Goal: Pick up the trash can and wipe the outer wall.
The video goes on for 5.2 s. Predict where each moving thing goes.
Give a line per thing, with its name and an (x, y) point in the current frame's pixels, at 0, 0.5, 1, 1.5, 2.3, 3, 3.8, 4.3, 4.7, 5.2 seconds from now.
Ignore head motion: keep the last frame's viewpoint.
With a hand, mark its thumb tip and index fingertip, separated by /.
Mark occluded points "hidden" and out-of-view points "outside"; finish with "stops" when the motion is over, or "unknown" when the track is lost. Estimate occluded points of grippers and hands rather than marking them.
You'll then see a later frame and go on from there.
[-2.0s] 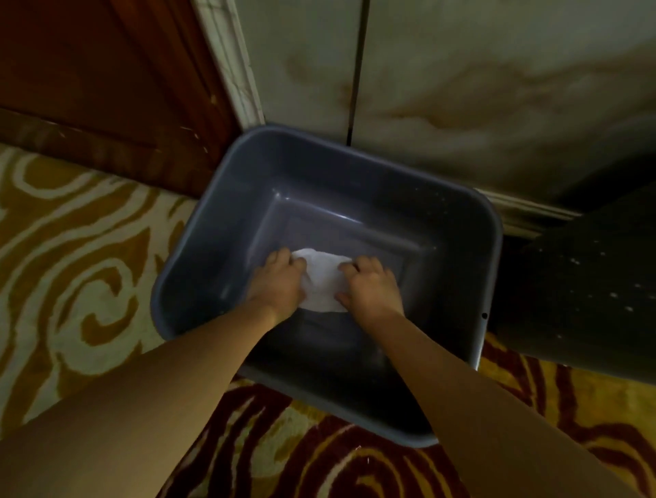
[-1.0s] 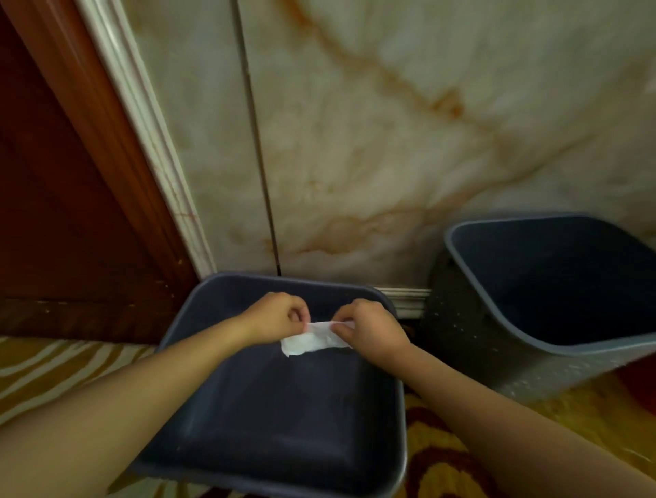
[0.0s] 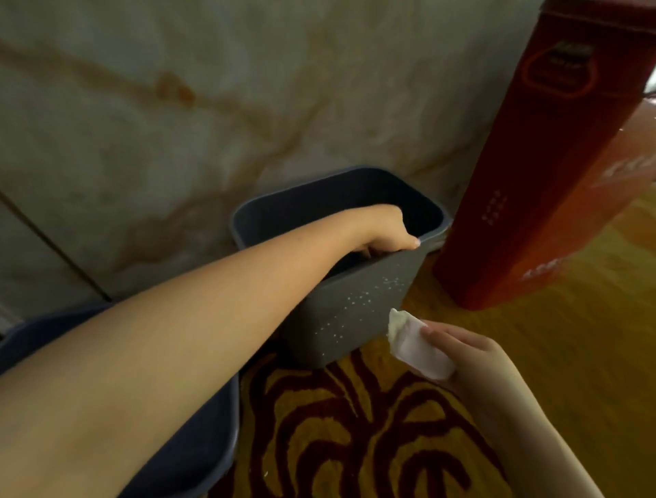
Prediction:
white wet wipe: (418, 346) (440, 233) (364, 171) (421, 265) (439, 323) (367, 264) (474, 350) (392, 213) (468, 302) (490, 287)
gray plastic trash can: (343, 272) (342, 280) (376, 281) (347, 308) (354, 309) (367, 311) (370, 307) (370, 315) (357, 303) (375, 275)
left hand: (419, 239)/(399, 241) (403, 201)/(385, 215) (332, 175)/(352, 194) (322, 205)/(322, 217) (328, 210)/(329, 223) (352, 205)/(352, 220) (376, 200)/(379, 209) (366, 203)/(369, 218) (383, 197)/(380, 216) (416, 190)/(417, 216)
right hand: (421, 328)/(407, 329) (414, 260)/(416, 239) (337, 216)/(345, 169) (408, 279)/(416, 255) (422, 342)/(434, 319) (330, 313)/(349, 274) (460, 368)/(472, 355) (364, 249)/(375, 215) (459, 316)/(459, 291) (463, 304)/(482, 275)

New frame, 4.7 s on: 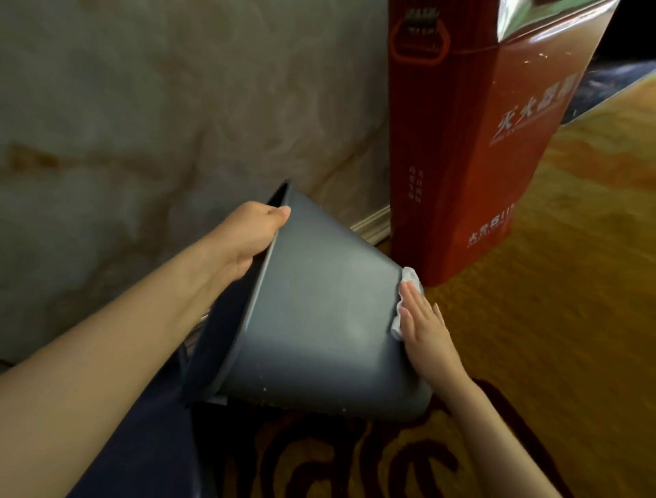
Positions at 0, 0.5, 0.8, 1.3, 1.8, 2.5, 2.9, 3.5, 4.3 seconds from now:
white wet wipe: (406, 287) (415, 269) (395, 295) (403, 291) (375, 201) (365, 217) (297, 207) (363, 239) (307, 219)
gray plastic trash can: (313, 313) (321, 288) (317, 283) (322, 277) (309, 285) (318, 285) (317, 286) (312, 292) (338, 291)
left hand: (289, 207)/(296, 226) (306, 196)/(315, 221) (296, 215)/(314, 217) (308, 222)/(325, 222) (265, 248)/(283, 239) (259, 259)/(282, 249) (263, 255)/(282, 249) (239, 217)/(284, 235) (281, 196)/(301, 218)
right hand: (402, 304)/(399, 278) (397, 293)/(409, 258) (402, 304)/(404, 260) (399, 310)/(401, 298) (401, 187)/(403, 185) (381, 211)/(371, 206) (305, 218)/(301, 187) (374, 233)/(366, 224) (316, 223)/(312, 209)

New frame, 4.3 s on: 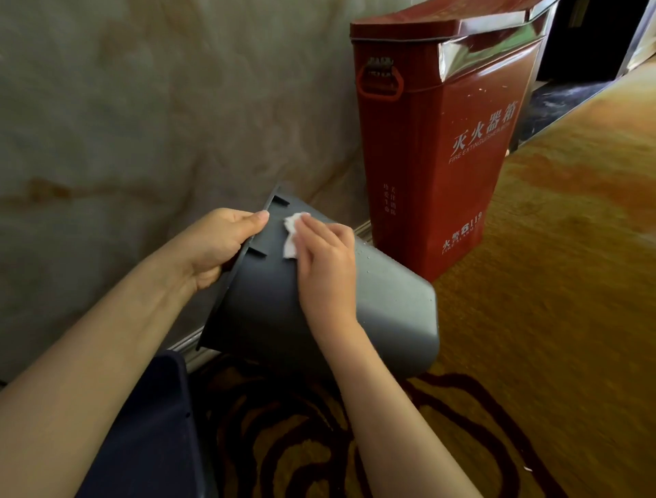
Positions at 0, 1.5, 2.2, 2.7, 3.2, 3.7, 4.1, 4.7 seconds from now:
white wet wipe: (293, 232) (327, 293) (426, 322) (284, 236) (379, 293) (318, 298) (297, 291) (275, 277)
gray plastic trash can: (323, 293) (307, 307) (315, 306) (313, 317) (300, 332) (304, 338) (313, 335) (315, 327)
left hand: (270, 213)/(288, 231) (241, 248)/(254, 260) (260, 234)/(272, 246) (244, 268)/(262, 275) (240, 211)/(260, 254) (240, 231)/(253, 247) (268, 226)/(273, 241) (282, 242)/(297, 274)
right hand: (301, 235)/(297, 223) (331, 294)/(331, 279) (437, 322)/(438, 314) (290, 230)/(284, 229) (396, 289)/(390, 276) (323, 304)/(323, 284) (301, 298)/(304, 279) (279, 279)/(281, 261)

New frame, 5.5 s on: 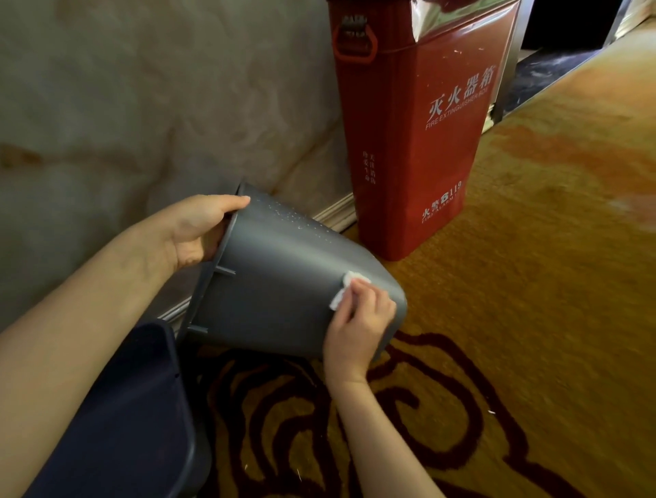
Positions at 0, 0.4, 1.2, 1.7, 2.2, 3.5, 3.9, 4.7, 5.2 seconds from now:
white wet wipe: (346, 287) (281, 271) (245, 244) (377, 279) (282, 268) (383, 263) (372, 244) (394, 275) (376, 324)
gray plastic trash can: (290, 282) (283, 290) (294, 292) (289, 289) (291, 289) (295, 287) (284, 272) (279, 277) (277, 277)
left hand: (251, 200)/(265, 215) (229, 234)/(244, 243) (248, 226)/(249, 236) (257, 223)/(267, 231) (245, 227)/(256, 233) (280, 178)/(285, 201) (294, 176)/(302, 194) (248, 201)/(268, 206) (256, 191)/(272, 195)
right hand: (347, 291)/(348, 281) (290, 272)/(284, 265) (244, 257)/(239, 246) (386, 278)/(381, 270) (288, 274)/(283, 261) (391, 268)/(377, 273) (378, 244)/(380, 233) (403, 274)/(404, 268) (383, 324)/(383, 322)

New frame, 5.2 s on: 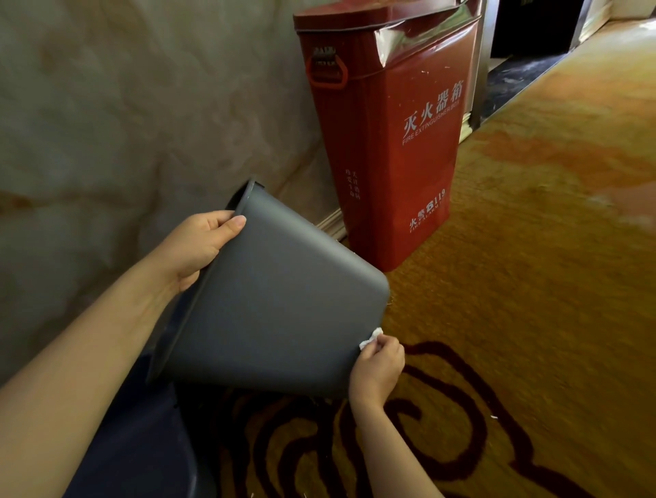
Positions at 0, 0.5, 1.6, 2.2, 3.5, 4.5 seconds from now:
white wet wipe: (371, 338) (379, 310) (366, 388) (382, 373) (264, 244) (357, 283)
gray plastic trash can: (269, 300) (270, 298) (268, 297) (269, 297) (283, 283) (277, 286)
left hand: (242, 218)/(257, 221) (241, 217)/(257, 220) (242, 210)/(253, 215) (244, 209)/(257, 214) (229, 210)/(236, 224) (218, 212)/(227, 225)
right hand: (379, 337)/(378, 335) (380, 312)/(380, 305) (375, 385)/(368, 382) (389, 372)/(390, 369) (267, 247)/(266, 232) (353, 292)/(355, 280)

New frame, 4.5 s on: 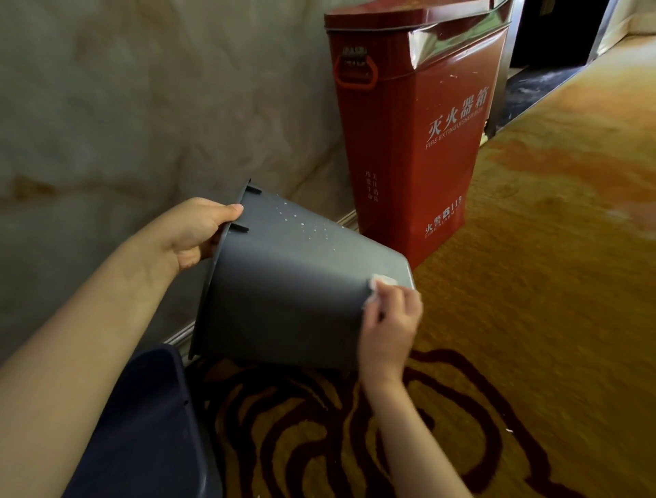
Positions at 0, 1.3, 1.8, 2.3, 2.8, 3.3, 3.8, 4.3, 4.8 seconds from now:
white wet wipe: (377, 286) (421, 302) (308, 216) (404, 263) (384, 269) (295, 239) (426, 345) (346, 324) (370, 279)
gray plastic trash can: (297, 285) (312, 280) (329, 281) (318, 282) (318, 291) (333, 295) (321, 288) (318, 287) (315, 296)
left hand: (242, 208)/(250, 222) (271, 191)/(276, 204) (268, 199)/(276, 217) (276, 221)/(293, 203) (260, 230)/(283, 209) (275, 229)/(300, 216) (265, 224)/(288, 211) (263, 220)/(285, 208) (257, 228)/(283, 207)
right hand: (373, 296)/(376, 284) (432, 294)/(432, 288) (312, 227)/(311, 215) (410, 266)/(410, 254) (395, 267)/(391, 259) (302, 246)/(298, 233) (422, 350)/(426, 342) (339, 336)/(339, 325) (377, 282)/(374, 275)

